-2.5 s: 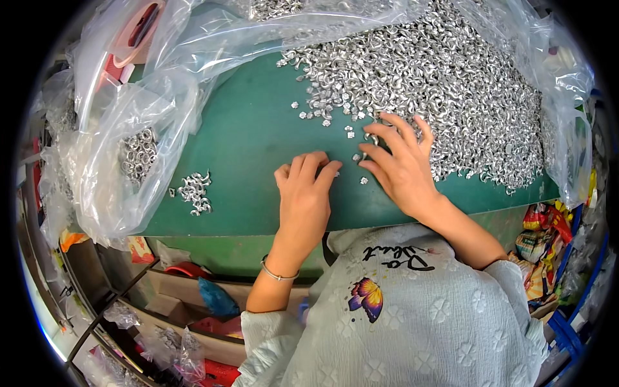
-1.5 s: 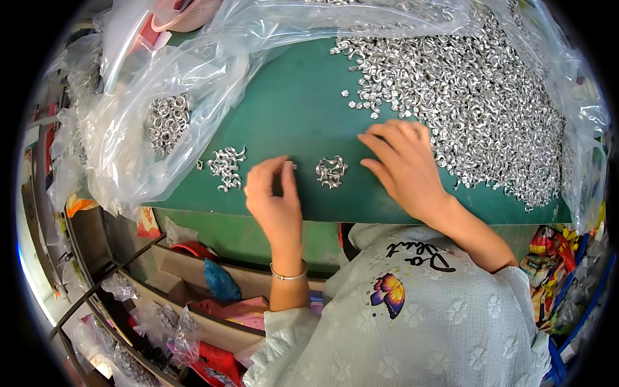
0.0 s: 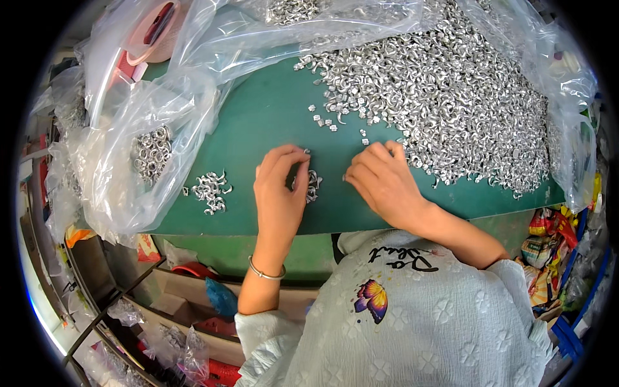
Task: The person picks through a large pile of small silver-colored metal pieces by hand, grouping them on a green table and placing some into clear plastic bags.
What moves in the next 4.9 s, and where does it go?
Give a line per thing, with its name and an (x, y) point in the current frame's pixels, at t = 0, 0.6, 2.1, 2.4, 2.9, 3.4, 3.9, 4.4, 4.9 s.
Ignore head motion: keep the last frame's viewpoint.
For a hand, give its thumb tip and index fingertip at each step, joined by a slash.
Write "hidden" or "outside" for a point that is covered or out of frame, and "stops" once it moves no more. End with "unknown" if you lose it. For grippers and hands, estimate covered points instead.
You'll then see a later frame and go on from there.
left hand: (301, 163)/(303, 157) (236, 176)/(235, 168) (347, 147)/(348, 134) (318, 171)/(317, 162) (322, 168)/(322, 157) (298, 165)/(300, 153) (302, 159)/(311, 141) (325, 189)/(328, 175) (327, 193)/(333, 176)
right hand: (352, 183)/(352, 178) (344, 129)/(346, 122) (368, 139)/(368, 132) (350, 181)/(352, 177) (353, 129)/(353, 124) (355, 144)/(351, 137) (342, 140)/(332, 132) (373, 188)/(367, 164) (361, 195)/(351, 181)

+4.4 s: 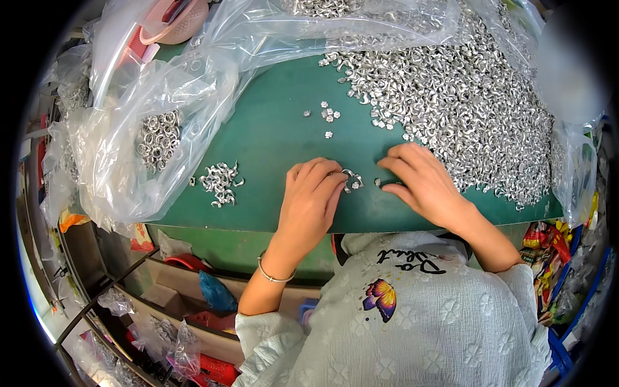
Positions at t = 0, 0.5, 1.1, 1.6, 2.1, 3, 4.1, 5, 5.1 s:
bunch of flower-shaped silver pieces: (329, 115) (329, 115) (329, 115) (329, 112) (338, 125) (322, 117) hidden hidden hidden
left hand: (340, 188)/(346, 173) (341, 191)/(350, 175) (356, 197)/(361, 182) (330, 136)/(338, 120) (346, 146)/(345, 116) (341, 134)/(342, 117) (335, 131)/(334, 113) (326, 112)/(333, 88) (327, 112)/(332, 90)
right hand: (387, 189)/(385, 166) (375, 196)/(367, 181) (397, 167)/(399, 144) (367, 160)/(357, 140) (377, 138)/(368, 119) (372, 132)/(372, 122) (398, 120)/(388, 95) (398, 100)/(395, 75) (404, 99)/(403, 80)

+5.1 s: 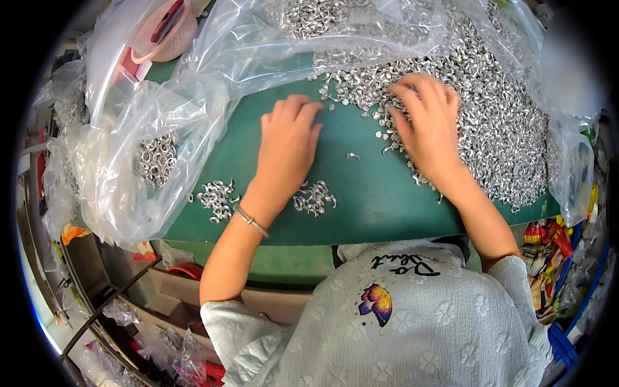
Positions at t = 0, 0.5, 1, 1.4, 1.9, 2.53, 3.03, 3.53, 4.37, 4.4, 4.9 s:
curved silver metal piece: (353, 156) (353, 156) (353, 156) (353, 156) (353, 156) (353, 156) (353, 156) (353, 156) (371, 162) stops
bunch of flower-shaped silver pieces: hidden (303, 137) (306, 143) (308, 147) (304, 149) (298, 133) (293, 121) (273, 127) stops
left hand: (318, 126)/(322, 105) (297, 134)/(302, 121) (308, 119)/(308, 103) (304, 142)/(308, 131) (301, 103)/(303, 87) (313, 138)/(310, 122) (302, 123)/(294, 108) (319, 184)/(322, 159) (356, 191)/(365, 173) (356, 191)/(364, 173) (364, 151)/(369, 131)
right hand: (394, 110)/(392, 91) (345, 124)/(339, 119) (334, 135)/(335, 128) (337, 100)/(338, 93) (370, 80)/(372, 68) (328, 104)/(316, 94) (351, 107)/(347, 94) (366, 168)/(360, 152) (408, 162)/(404, 137) (409, 153)/(408, 126) (393, 139)/(391, 130)

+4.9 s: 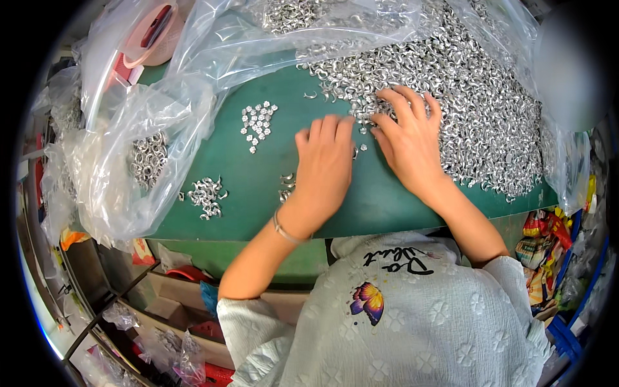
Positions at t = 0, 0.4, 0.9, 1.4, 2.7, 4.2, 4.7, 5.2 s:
bunch of curved silver pieces: hidden hidden hidden hidden hidden (307, 189) (307, 189) (276, 174)
left hand: (349, 144)/(353, 123) (333, 165)/(335, 160) (326, 119)/(330, 99) (332, 142)/(331, 134) (329, 131)/(328, 117) (295, 153)/(293, 135) (310, 146)/(303, 115) (283, 181)/(271, 163)
right hand: (378, 131)/(376, 121) (411, 134)/(412, 114) (372, 188)/(365, 157) (372, 127)/(374, 115) (369, 116)/(366, 113) (330, 105)/(328, 94) (323, 127)/(313, 115) (288, 176)/(280, 166)

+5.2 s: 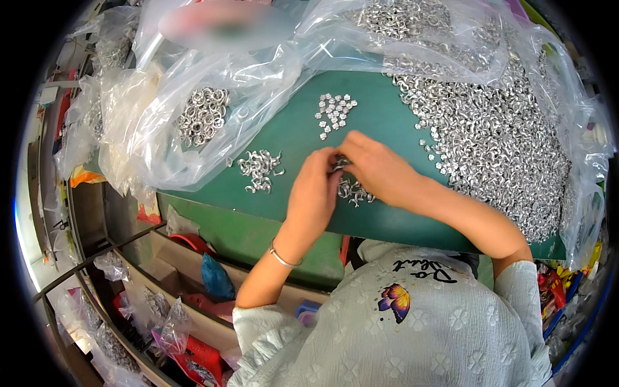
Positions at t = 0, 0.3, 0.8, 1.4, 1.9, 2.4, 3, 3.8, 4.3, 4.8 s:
bunch of curved silver pieces: (339, 164) (275, 162) (272, 157) (261, 166) stops
left hand: (339, 173)/(335, 152) (278, 169)/(270, 152) (288, 168)/(286, 159) (226, 170)/(217, 159) (198, 167)/(189, 160) (397, 207)/(406, 190) (386, 182)/(393, 166) (398, 172)/(406, 150) (397, 195)/(408, 178) (399, 191)/(412, 174)
right hand: (345, 170)/(341, 158) (285, 166)/(280, 153) (417, 175)/(411, 158) (422, 189)/(421, 158) (468, 164)/(469, 153) (437, 191)/(441, 162) (457, 164)/(466, 146) (413, 187)/(419, 157) (442, 187)/(442, 171) (422, 195)/(417, 171)

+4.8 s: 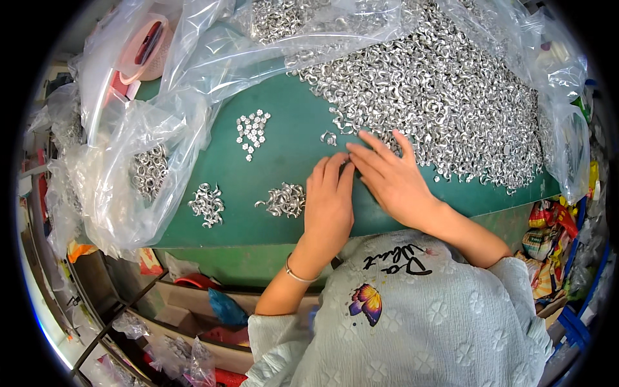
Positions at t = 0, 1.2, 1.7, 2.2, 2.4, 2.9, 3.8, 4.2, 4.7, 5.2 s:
left hand: (344, 184)/(351, 163) (333, 170)/(336, 161) (348, 191)/(351, 171) (384, 211)/(384, 189) (377, 195)/(381, 172) (366, 167)/(375, 148) (356, 179)/(366, 154) (352, 197)/(362, 168) (328, 158)/(340, 124) (335, 152)/(341, 132)
right hand: (371, 180)/(357, 158) (384, 180)/(378, 166) (380, 160)/(372, 148) (401, 179)/(398, 168) (432, 168)/(431, 159) (396, 167)/(397, 161) (399, 181)/(391, 165) (387, 173)/(379, 154) (380, 136)/(373, 114) (381, 135)/(375, 124)

